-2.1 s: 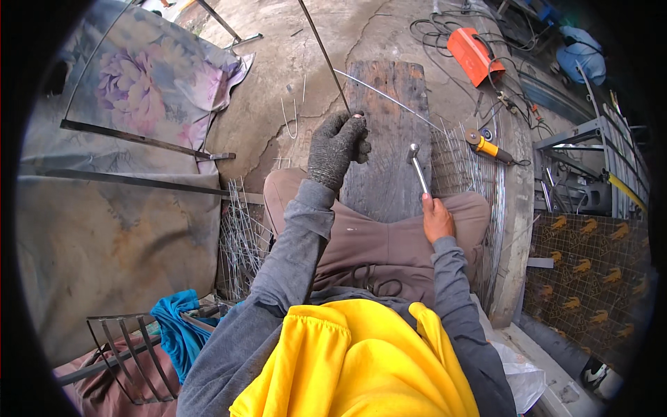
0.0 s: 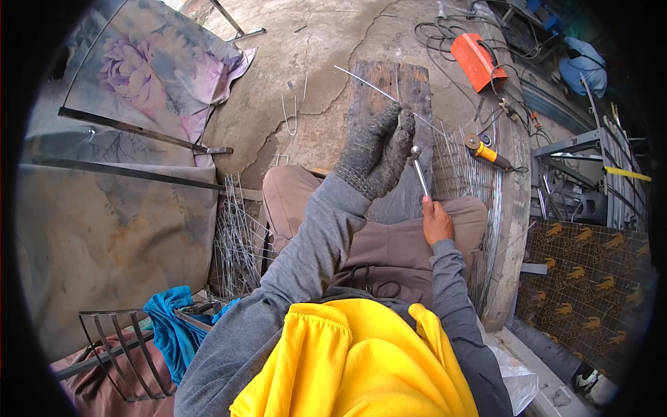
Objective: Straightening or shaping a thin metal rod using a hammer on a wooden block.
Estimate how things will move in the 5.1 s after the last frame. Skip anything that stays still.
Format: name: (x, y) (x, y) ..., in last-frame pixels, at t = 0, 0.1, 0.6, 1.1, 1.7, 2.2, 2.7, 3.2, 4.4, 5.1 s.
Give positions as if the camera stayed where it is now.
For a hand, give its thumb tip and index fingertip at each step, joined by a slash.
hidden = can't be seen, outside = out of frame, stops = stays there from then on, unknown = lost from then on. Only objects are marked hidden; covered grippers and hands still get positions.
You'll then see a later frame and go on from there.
small metal hammer: hidden (420, 175) (420, 175) (420, 175) (421, 170) (414, 166) (414, 166) (415, 158) (409, 158) (418, 161)
thin metal rod: (398, 94) (398, 93) (396, 104) (394, 114) (385, 157) (383, 157) stops
left hand: (396, 117)/(404, 114) (393, 112)/(402, 112) (384, 118)/(399, 119) (350, 171)/(352, 170) (322, 175)/(324, 170) (321, 175)/(325, 171) (321, 173)/(323, 168) (322, 170)/(325, 166) (324, 169)/(326, 166) (314, 168)/(316, 164)

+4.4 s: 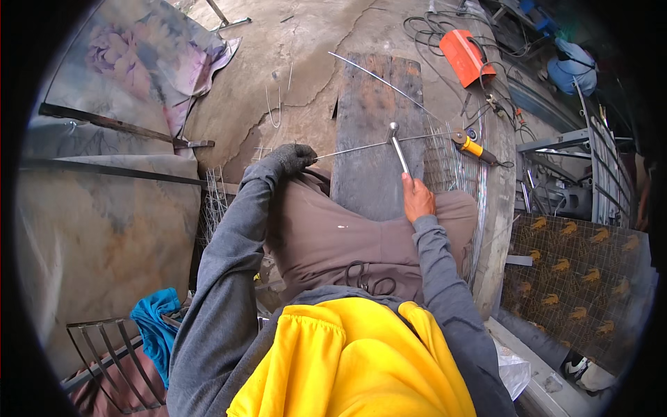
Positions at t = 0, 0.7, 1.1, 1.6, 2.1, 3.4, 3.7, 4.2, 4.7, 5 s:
small metal hammer: (400, 152) (409, 155) (403, 149) (409, 153) (419, 161) (412, 167) (413, 166) (413, 168) (413, 168) (412, 155)
thin metal rod: (373, 145) (368, 147) (368, 144) (371, 144) (367, 136) (370, 82) (373, 85) (378, 127) (368, 147) (367, 146)
left hand: (312, 163)/(314, 160) (302, 161)/(303, 157) (305, 160)/(306, 156) (306, 159)/(307, 155) (304, 156)/(306, 150) (368, 94)/(382, 92) (368, 100)/(383, 100) (319, 156)/(319, 157) stops
right hand: (406, 177)/(411, 193) (413, 178)/(415, 192) (408, 176)/(411, 192) (412, 173)/(415, 188) (423, 186)/(423, 201) (417, 190)/(418, 204) (417, 190)/(418, 205) (417, 191)/(418, 204) (418, 191)/(420, 205) (417, 182)/(419, 197)

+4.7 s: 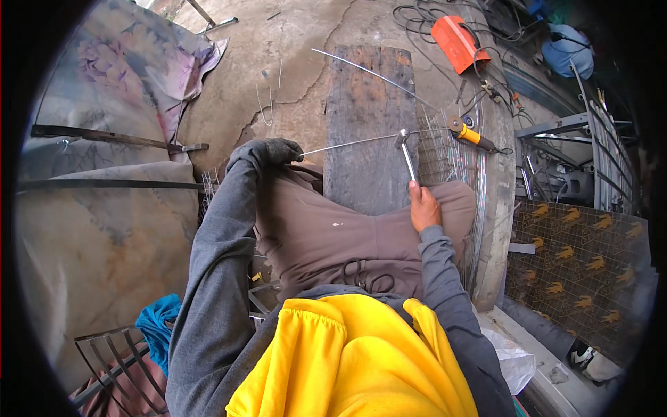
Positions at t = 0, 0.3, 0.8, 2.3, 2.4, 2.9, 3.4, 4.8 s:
small metal hammer: (407, 160) (406, 146) (398, 148) (398, 139) (403, 136) (401, 142) (396, 143) (391, 138)
thin metal rod: (361, 141) (359, 140) (358, 141) (345, 142) (344, 142) (343, 142) (337, 143) (332, 140)
left hand: (310, 150)/(311, 151) (307, 150)/(307, 151) (298, 149)/(299, 148) (268, 161)/(269, 159) (266, 161)/(268, 159) (262, 161)/(264, 160) (257, 163)/(259, 162) (253, 163)/(256, 160)
right hand: (414, 184)/(417, 198) (412, 175)/(415, 189) (406, 169)/(412, 185) (404, 165)/(411, 182) (408, 164)/(413, 180) (406, 167)/(413, 183) (402, 169)/(410, 185) (400, 164)/(404, 180)

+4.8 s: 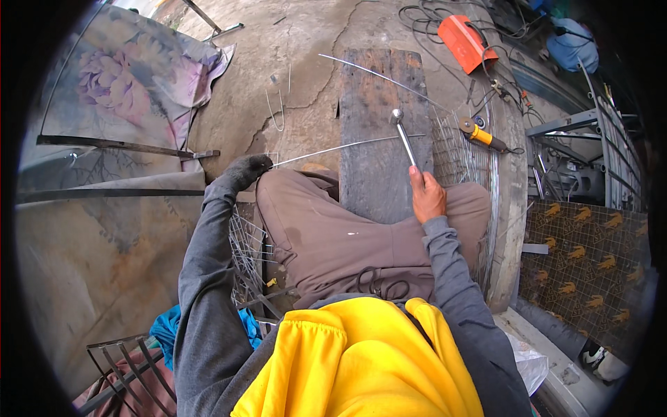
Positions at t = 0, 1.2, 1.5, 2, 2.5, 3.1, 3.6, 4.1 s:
thin metal rod: (345, 146) (355, 147) (356, 146) (360, 144) (359, 142) (361, 141) (370, 142) (378, 145)
left hand: (265, 171)/(269, 167) (275, 167)/(276, 164) (277, 165)/(278, 164) (281, 162)/(282, 161) (283, 163)/(284, 160) (288, 162)/(291, 159) (305, 163)/(308, 159) (312, 165)/(315, 160)

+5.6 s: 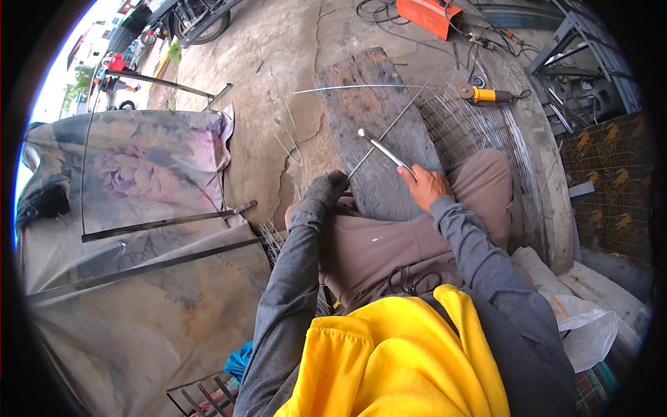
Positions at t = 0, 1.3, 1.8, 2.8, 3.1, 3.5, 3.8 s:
small metal hammer: (387, 152) (432, 130) (408, 137) stops
thin metal rod: (386, 132) (349, 152) (405, 188) (387, 142) (385, 141) (388, 154) (395, 166)
left hand: (346, 186)/(345, 182) (317, 194)/(322, 195) (398, 218)/(413, 223) (377, 158)/(397, 156) (377, 159)/(396, 156) (382, 174)/(400, 170) (401, 198)/(420, 189)
right hand: (401, 171)/(417, 180) (436, 154)/(432, 168) (418, 161)/(425, 175) stops

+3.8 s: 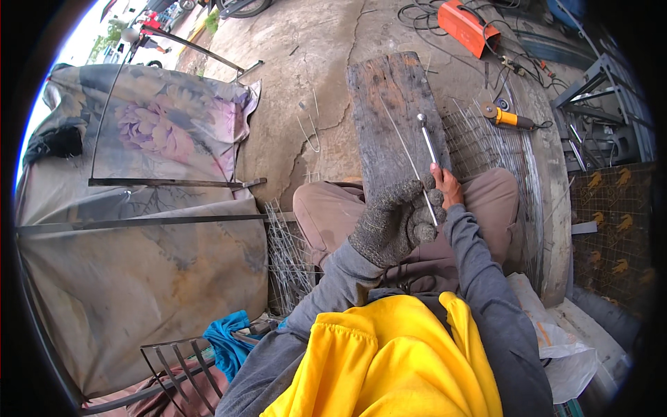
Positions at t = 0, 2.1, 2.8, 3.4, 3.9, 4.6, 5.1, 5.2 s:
small metal hammer: (428, 142) (406, 139) (412, 135) (422, 135) (429, 144) stops
thin metal rod: (410, 158) (384, 148) (385, 147) (383, 148) (364, 129) (386, 96) (389, 112) (382, 98)
left hand: (410, 189)/(429, 185) (323, 183)/(329, 178) (320, 184)/(327, 178) (319, 188)/(325, 183) (349, 166)/(360, 163) (380, 110)/(399, 101) (387, 142)/(402, 141) (376, 153)/(384, 153)
right hand: (434, 166)/(438, 178) (418, 163)/(432, 177) (423, 161)/(435, 175) (434, 155)/(444, 169) (438, 166)/(446, 179) stops

